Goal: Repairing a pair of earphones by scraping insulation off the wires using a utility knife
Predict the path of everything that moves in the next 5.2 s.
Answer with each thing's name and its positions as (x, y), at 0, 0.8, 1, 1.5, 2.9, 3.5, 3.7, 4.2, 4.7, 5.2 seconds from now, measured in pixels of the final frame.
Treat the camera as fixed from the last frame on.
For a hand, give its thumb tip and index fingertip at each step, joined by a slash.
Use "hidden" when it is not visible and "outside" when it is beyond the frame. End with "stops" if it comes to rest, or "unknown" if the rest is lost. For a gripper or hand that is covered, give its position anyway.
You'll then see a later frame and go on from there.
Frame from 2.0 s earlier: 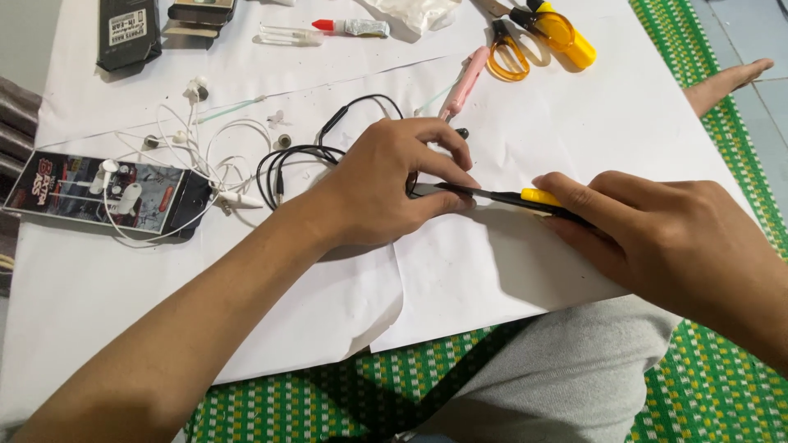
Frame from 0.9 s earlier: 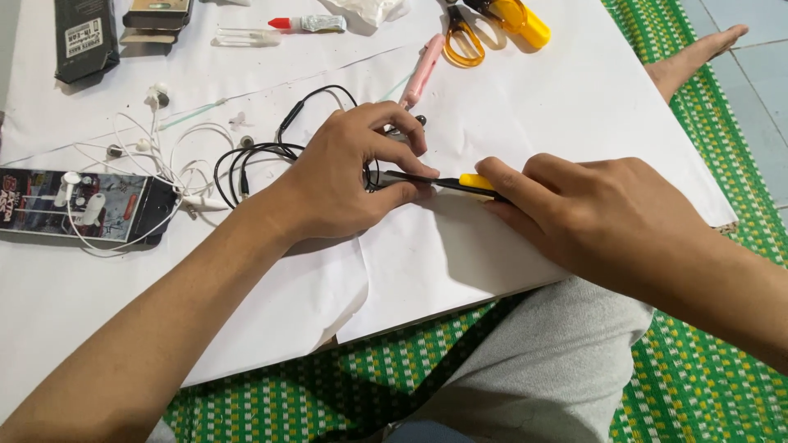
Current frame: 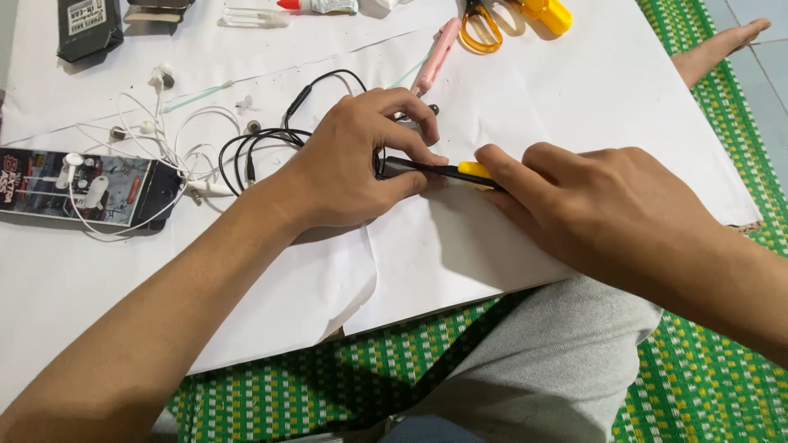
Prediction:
yellow and black utility knife: (478, 175) (504, 180) (494, 182) (496, 181) (487, 179) (483, 178) (494, 176) (503, 178) (513, 173) (521, 171)
left hand: (428, 181)/(440, 177) (434, 189)/(442, 179) (426, 185)/(436, 179) (425, 184)/(430, 181) (431, 186)/(437, 180) (430, 186)/(436, 180) (432, 187)/(440, 179) (431, 185)/(439, 180) (427, 187)/(441, 178) (436, 223)/(432, 184)
right hand: (508, 194)/(489, 148) (533, 208)/(511, 158) (517, 210)/(500, 159) (528, 211)/(503, 166) (507, 202)/(496, 162) (511, 204)/(491, 161) (522, 205)/(500, 161) (526, 206)/(510, 163) (536, 198)/(510, 170) (553, 190)/(524, 157)

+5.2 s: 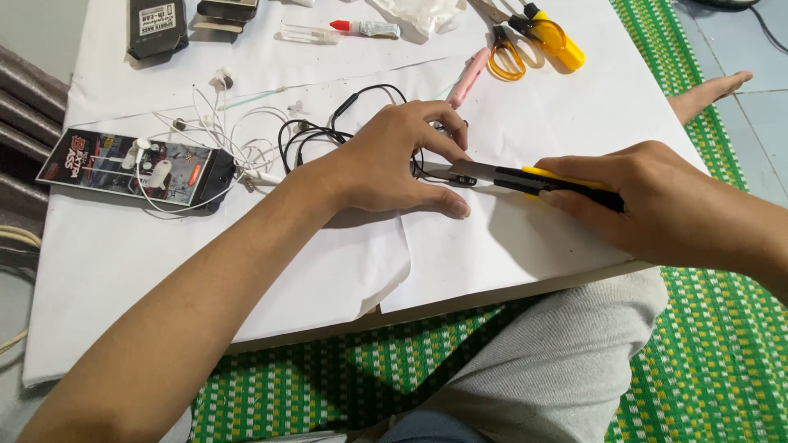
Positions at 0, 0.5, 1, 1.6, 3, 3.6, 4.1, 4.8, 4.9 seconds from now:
left hand: (463, 221)/(460, 186) (461, 222)/(470, 185) (465, 221)/(471, 187) (469, 221)/(469, 191) (465, 218)/(460, 189) (465, 217)/(448, 197) (465, 210)/(469, 184) (458, 163)/(466, 175) (467, 167)/(462, 174)
right hand: (569, 199)/(543, 168) (572, 203)/(538, 164) (579, 197)/(546, 163) (574, 200)/(546, 163) (563, 195)/(530, 169) (564, 194)/(540, 171) (571, 202)/(541, 166) (581, 198)/(542, 177) (586, 197)/(540, 180)

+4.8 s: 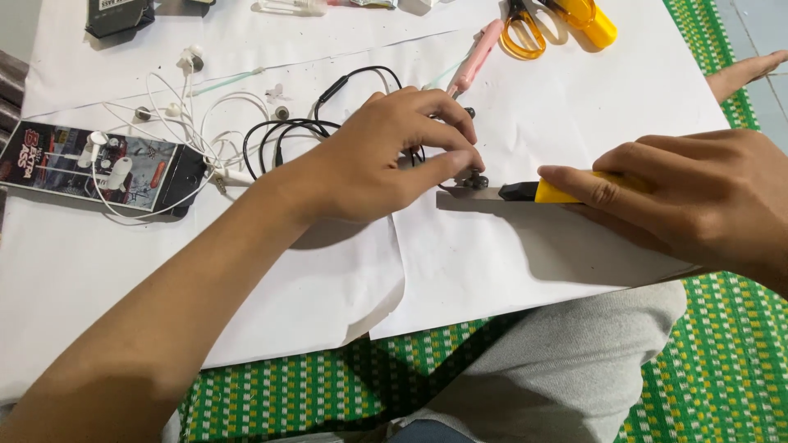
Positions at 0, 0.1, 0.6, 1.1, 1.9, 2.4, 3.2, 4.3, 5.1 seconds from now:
yellow and black utility knife: (558, 192) (558, 193) (552, 189) (539, 188) (551, 188) (555, 189) (543, 186) (536, 180) (588, 180)
left hand: (463, 161)/(471, 174) (473, 165)/(467, 172) (467, 170)/(463, 173) (470, 174)/(450, 181) (471, 177)/(457, 179) (472, 177)/(452, 182) (468, 177)/(448, 183) (472, 175)/(452, 183) (465, 136)/(437, 159)
right hand: (601, 198)/(557, 174) (606, 196)/(555, 176) (608, 195)/(547, 173) (582, 190)/(533, 165) (594, 194)/(549, 164) (608, 189)/(546, 165) (596, 184)/(535, 162) (572, 184)/(533, 165) (599, 184)/(609, 158)

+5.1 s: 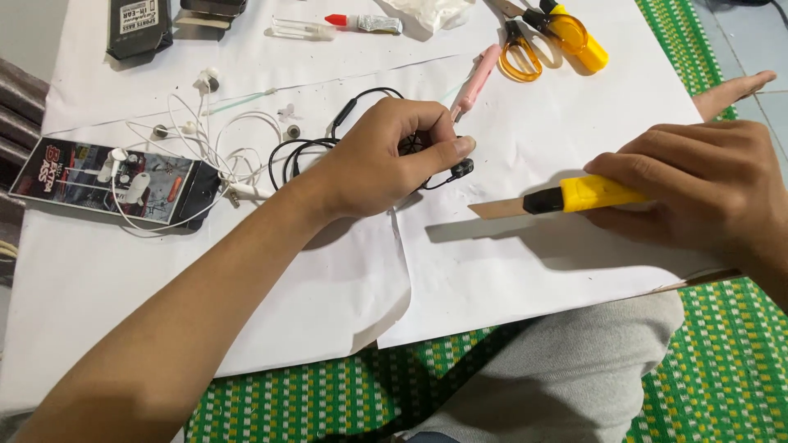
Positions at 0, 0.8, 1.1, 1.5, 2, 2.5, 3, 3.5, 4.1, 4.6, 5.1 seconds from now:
yellow and black utility knife: (584, 193) (580, 176) (579, 174) (579, 176) (571, 202) (565, 201) (566, 200) (567, 193) (581, 184) stops
left hand: (466, 153)/(441, 174) (471, 165)/(448, 184) (469, 165)/(444, 185) (469, 161)/(441, 181) (470, 161)/(446, 179) (466, 166)/(448, 181) (467, 139)/(451, 164) (468, 128)/(450, 159) (466, 130)/(445, 153) (463, 137)/(449, 156) (464, 140)/(449, 160)
right hand: (595, 197)/(603, 173) (586, 183)/(593, 157) (587, 181)/(588, 154) (593, 179)/(589, 150) (594, 218)/(610, 191) (593, 215)/(615, 196) (576, 205)/(623, 190) (574, 198)/(614, 188) (592, 197)/(619, 166) (594, 192)/(616, 167) (579, 189)/(612, 171)

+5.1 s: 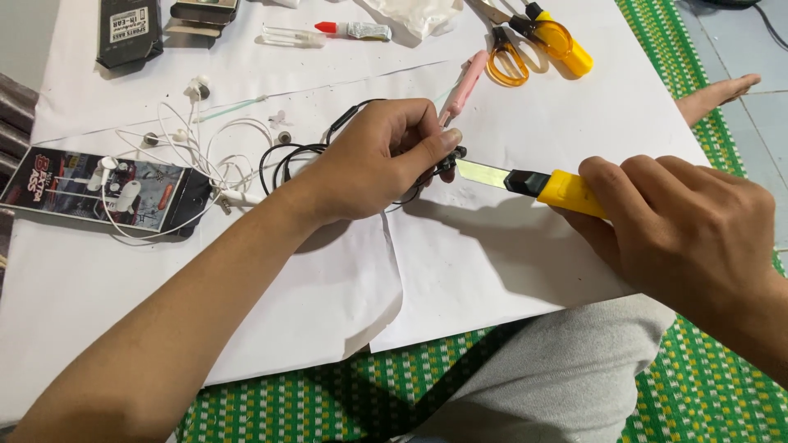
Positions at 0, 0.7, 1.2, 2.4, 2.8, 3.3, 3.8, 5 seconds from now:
yellow and black utility knife: (566, 192) (559, 180) (559, 169) (574, 187) (579, 180) (578, 178) (575, 178) (553, 192)
left hand: (454, 145)/(440, 165) (452, 158)/(433, 169) (453, 167)/(435, 178) (457, 149)/(441, 164) (452, 149)/(439, 166) (454, 152)/(441, 169) (456, 155)/(437, 171) (449, 185)/(430, 199)
right hand: (567, 192)/(599, 174) (571, 191)/(614, 178) (567, 168)/(613, 163) (581, 191)/(620, 185) (589, 189)/(608, 172) (583, 187)/(602, 169) (584, 183)/(599, 171) (575, 197)/(580, 175)

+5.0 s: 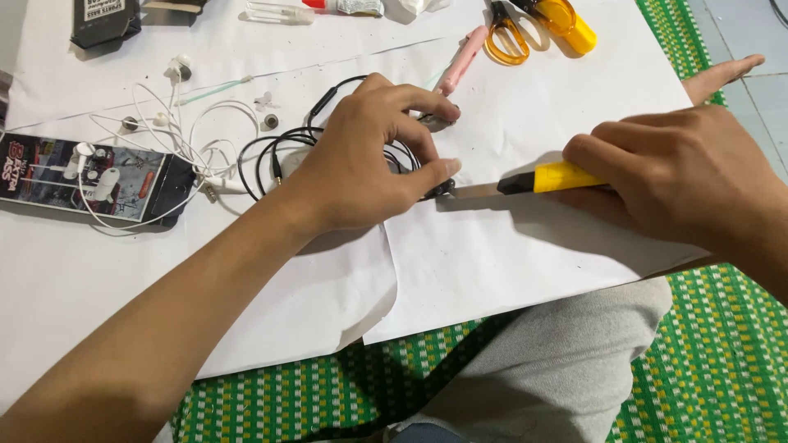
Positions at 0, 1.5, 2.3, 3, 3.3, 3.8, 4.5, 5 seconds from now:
yellow and black utility knife: (557, 177) (537, 171) (533, 169) (534, 173) (535, 182) (564, 204) (553, 204) (556, 177)
black wired earphones: (305, 135) (292, 141) (298, 141) (302, 141) (299, 138) (298, 139) (293, 137) (290, 139)
left hand: (450, 170)/(430, 185) (422, 193)/(424, 177) (440, 222)/(443, 168) (445, 195)/(445, 169) (454, 219)/(448, 176) (443, 222)/(458, 156) (436, 207)/(443, 175) (431, 202)/(438, 179)
right hand: (580, 182)/(585, 159) (546, 182)/(581, 188) (530, 182)/(569, 194) (541, 186)/(571, 193) (539, 195)/(569, 191) (558, 212)/(588, 205) (551, 218)/(576, 201) (559, 190)/(564, 180)

